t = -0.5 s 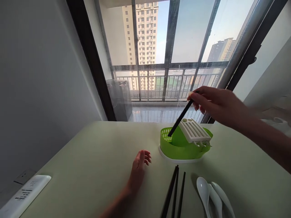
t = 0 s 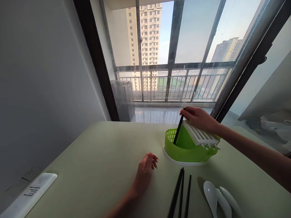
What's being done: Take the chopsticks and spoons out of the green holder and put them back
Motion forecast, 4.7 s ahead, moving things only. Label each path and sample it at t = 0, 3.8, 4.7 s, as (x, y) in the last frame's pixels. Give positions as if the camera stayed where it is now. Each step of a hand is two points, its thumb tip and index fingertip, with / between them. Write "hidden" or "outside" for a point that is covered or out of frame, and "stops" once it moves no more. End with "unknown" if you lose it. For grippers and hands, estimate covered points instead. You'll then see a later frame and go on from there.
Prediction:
pair of black chopsticks: (185, 196) (187, 178) (179, 166)
left hand: (152, 153)/(158, 161) (170, 187)/(169, 205) (171, 174)/(179, 181)
right hand: (181, 111)/(182, 118) (189, 175)/(200, 181) (174, 164)/(176, 174)

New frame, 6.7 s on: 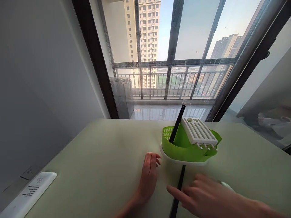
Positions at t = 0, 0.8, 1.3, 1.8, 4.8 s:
pair of black chopsticks: (178, 191) (176, 185) (188, 178) (183, 181) (174, 123)
white soup spoon: (229, 205) (229, 205) (229, 205) hidden (258, 169)
left hand: (153, 154)/(160, 160) (163, 160)/(167, 173) (176, 185)/(175, 190) (181, 190)/(183, 194) (160, 157)/(166, 164)
right hand: (182, 197)/(172, 192) (177, 184)/(174, 187) (200, 174)/(203, 180) (184, 177)/(188, 188) (248, 175)/(233, 153)

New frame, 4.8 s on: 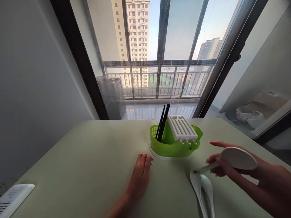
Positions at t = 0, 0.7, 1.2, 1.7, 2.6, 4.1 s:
white soup spoon: (230, 160) (169, 138) (166, 143) stops
white soup spoon: (197, 186) (197, 186) (197, 186) (197, 186) (193, 186) (161, 131)
right hand: (222, 166)/(210, 148) (169, 137)/(164, 135) (170, 146)/(164, 144) unknown

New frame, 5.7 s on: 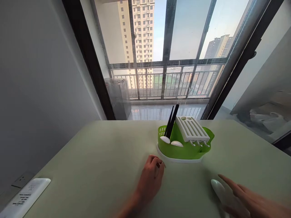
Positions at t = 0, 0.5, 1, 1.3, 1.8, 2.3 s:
white soup spoon: (221, 193) (187, 195) (195, 126) (170, 117) (163, 128) (162, 133)
right hand: (226, 199)/(218, 180) (195, 199)/(185, 190) (191, 131)/(185, 122) (169, 122)/(169, 119) (169, 133)/(168, 132) (171, 131)/(165, 133)

